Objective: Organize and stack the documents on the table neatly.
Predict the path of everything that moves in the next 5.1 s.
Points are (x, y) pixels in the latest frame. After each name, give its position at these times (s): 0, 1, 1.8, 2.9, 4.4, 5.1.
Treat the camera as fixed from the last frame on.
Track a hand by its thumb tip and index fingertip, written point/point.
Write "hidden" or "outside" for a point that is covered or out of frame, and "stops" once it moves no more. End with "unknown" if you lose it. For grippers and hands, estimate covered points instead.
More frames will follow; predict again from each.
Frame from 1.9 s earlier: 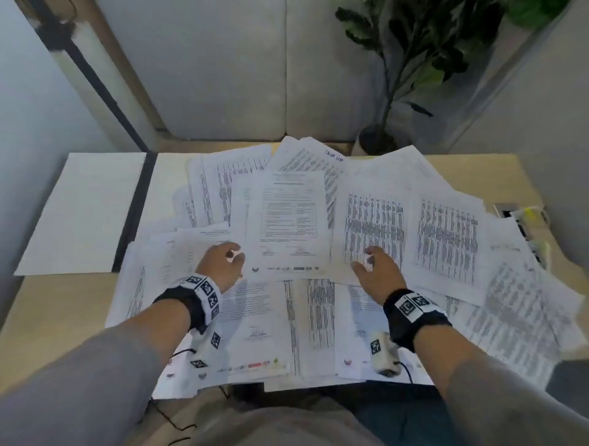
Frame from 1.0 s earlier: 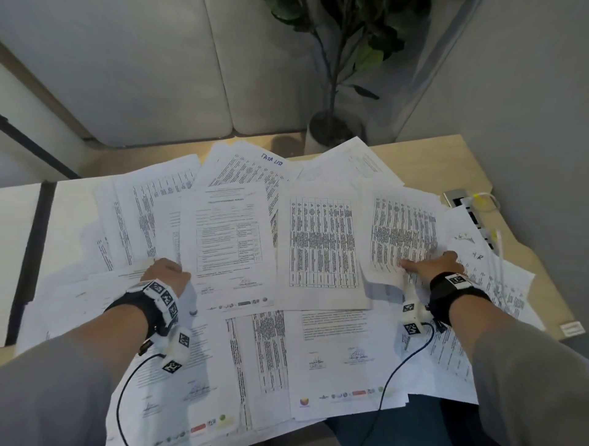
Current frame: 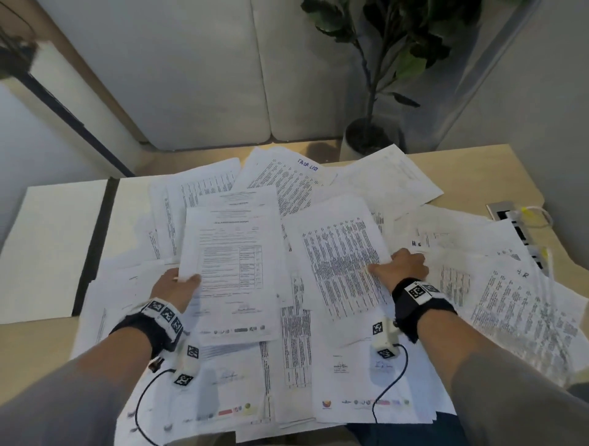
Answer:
stack of printed table sheets: (341, 265) (294, 234) (246, 259) (373, 199) (427, 169) (387, 239)
bunch of printed forms with logos: (232, 267) (169, 285) (178, 306) (275, 222) (226, 164) (302, 311)
left hand: (196, 278)/(188, 278) (133, 299)/(130, 294) (152, 311)/(154, 309) (243, 211)/(242, 218) (196, 165)/(193, 163) (266, 304)/(280, 299)
right hand: (365, 266)/(394, 260) (320, 231)/(319, 227) (264, 252)/(271, 243) (398, 204)/(405, 212) (455, 158)/(456, 154) (385, 298)/(403, 289)

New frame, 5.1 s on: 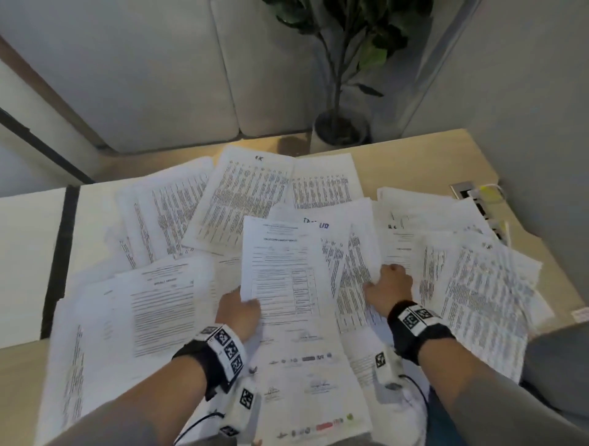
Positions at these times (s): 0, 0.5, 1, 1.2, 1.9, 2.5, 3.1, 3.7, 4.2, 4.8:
stack of printed table sheets: (365, 226) (346, 271) (410, 268) (451, 283) (451, 289) (447, 289) (443, 281) (411, 286) (411, 287) (404, 290)
bunch of printed forms with logos: (290, 303) (285, 303) (247, 297) (247, 277) (269, 274) (284, 300) (246, 302) (251, 303) (244, 303) (240, 304)
left hand: (254, 301)/(267, 294) (250, 293)/(258, 280) (220, 287)/(214, 278) (221, 273)/(215, 264) (246, 271)/(235, 262) (244, 291)/(237, 282) (214, 298)/(212, 288) (212, 306)/(216, 310) (212, 305)/(212, 299) (213, 304)/(209, 303)
right hand: (368, 282)/(383, 272) (373, 285)/(381, 261) (441, 273)/(447, 265) (481, 295)/(491, 294) (479, 296)/(484, 297) (476, 302)/(489, 294) (471, 284)/(474, 270) (455, 284)/(463, 263) (490, 288)/(508, 278) (473, 282)/(479, 276)

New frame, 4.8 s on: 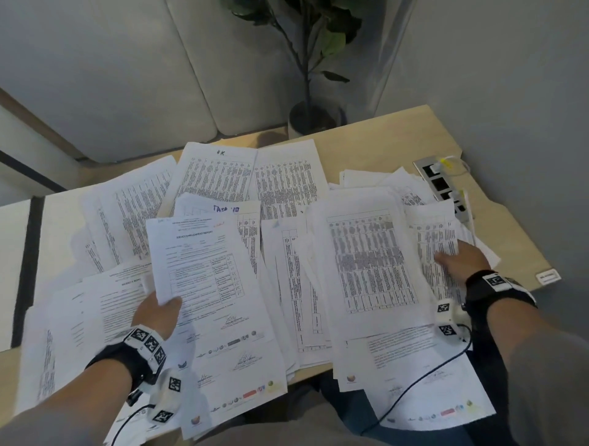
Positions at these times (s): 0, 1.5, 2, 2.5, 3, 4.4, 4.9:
stack of printed table sheets: (373, 269) (222, 254) (179, 302) (121, 245) (72, 189) (107, 249) (107, 248)
bunch of printed forms with logos: (207, 296) (133, 282) (107, 293) outside hidden hidden hidden
left hand: (178, 299)/(176, 298) (143, 302)/(147, 293) (136, 319)/(125, 313) (44, 277)/(37, 260) (8, 254)/(5, 251) (45, 268)/outside (53, 261)/(1, 242)
right hand: (436, 254)/(443, 248) (249, 253)/(248, 236) (200, 288)/(213, 265) (169, 251)/(173, 228) (150, 213)/(144, 215) (154, 241)/(177, 194) (144, 235)/(159, 184)

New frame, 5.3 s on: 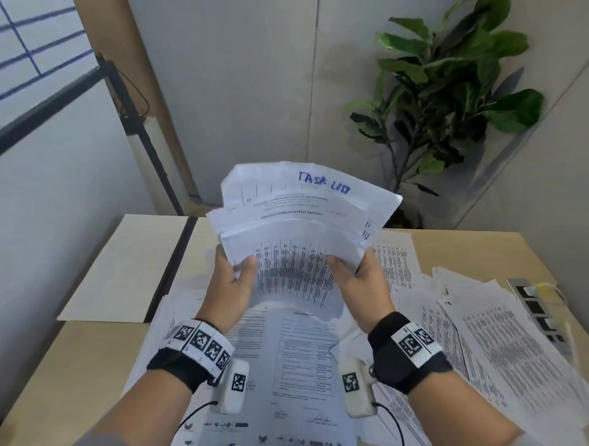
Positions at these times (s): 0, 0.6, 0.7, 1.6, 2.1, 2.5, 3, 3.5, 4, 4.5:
stack of printed table sheets: (294, 253) (298, 264) (298, 283) (296, 288) (302, 286) (289, 269) (291, 284) (296, 288) stops
left hand: (255, 259)/(242, 237) (262, 267)/(244, 238) (263, 279)/(241, 252) (260, 279)/(256, 249) (263, 275)/(267, 256) (250, 269)/(245, 241) (247, 257)/(229, 228) (257, 235)/(258, 238) (244, 235)/(243, 236) (241, 234)/(259, 243)
right hand: (332, 259)/(336, 237) (336, 272)/(340, 247) (334, 285)/(342, 254) (340, 252)/(336, 226) (332, 266)/(360, 231) (325, 254)/(323, 240) (328, 277)/(325, 272) (331, 276)/(327, 271) stops

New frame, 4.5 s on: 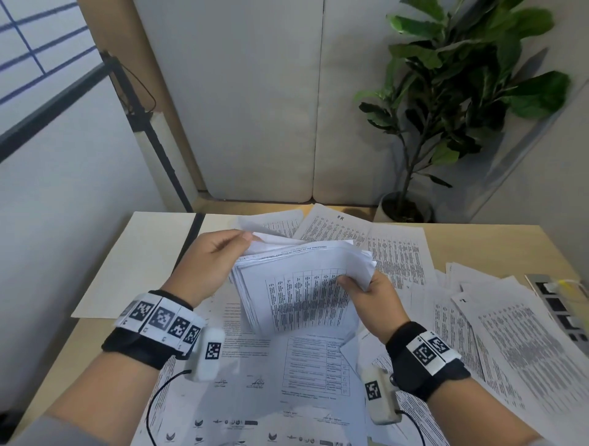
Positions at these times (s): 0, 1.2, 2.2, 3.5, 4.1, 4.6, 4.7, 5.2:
stack of printed table sheets: (302, 291) (299, 295) (308, 286) (302, 279) (302, 262) (307, 275) stops
left hand: (246, 234)/(264, 243) (248, 244)/(243, 242) (278, 280)/(256, 239) (266, 278)/(262, 258) (268, 265)/(261, 245) (268, 262)/(247, 234) (266, 254)/(244, 214) (263, 242)/(268, 229)
right hand: (342, 276)/(337, 272) (341, 280)/(338, 281) (348, 276)/(343, 261) (338, 272)/(340, 253) (339, 269)/(341, 246) (349, 277)/(365, 243) (352, 269)/(385, 225) (355, 261)/(349, 237)

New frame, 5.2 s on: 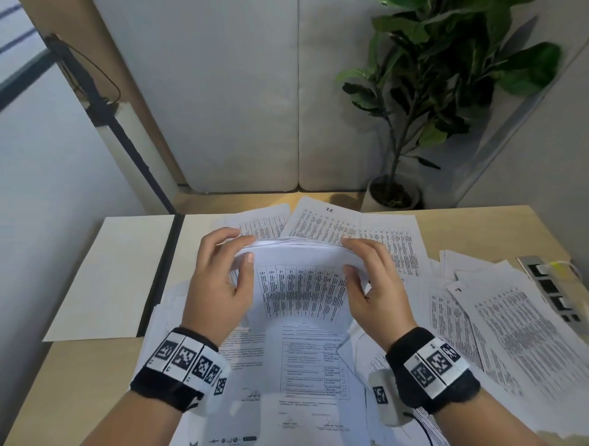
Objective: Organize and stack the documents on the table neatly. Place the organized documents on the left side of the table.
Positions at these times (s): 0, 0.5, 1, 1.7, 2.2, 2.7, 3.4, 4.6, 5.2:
stack of printed table sheets: (300, 287) (301, 286) (306, 283) (301, 267) (306, 260) (306, 262) (294, 278) (100, 392) (92, 392)
left hand: (246, 256)/(251, 240) (258, 264)/(229, 238) (262, 274)/(248, 246) (263, 273)/(250, 255) (277, 273)/(255, 257) (278, 281)/(249, 266) (257, 311)/(246, 292) (53, 409)/(49, 397) (218, 362)/(210, 345)
right hand: (350, 268)/(342, 242) (350, 265)/(357, 231) (347, 274)/(343, 257) (339, 272)/(344, 248) (345, 277)/(337, 253) (343, 291)/(334, 266) (340, 306)/(330, 273) (138, 396)/(150, 375) (342, 361)/(346, 358)

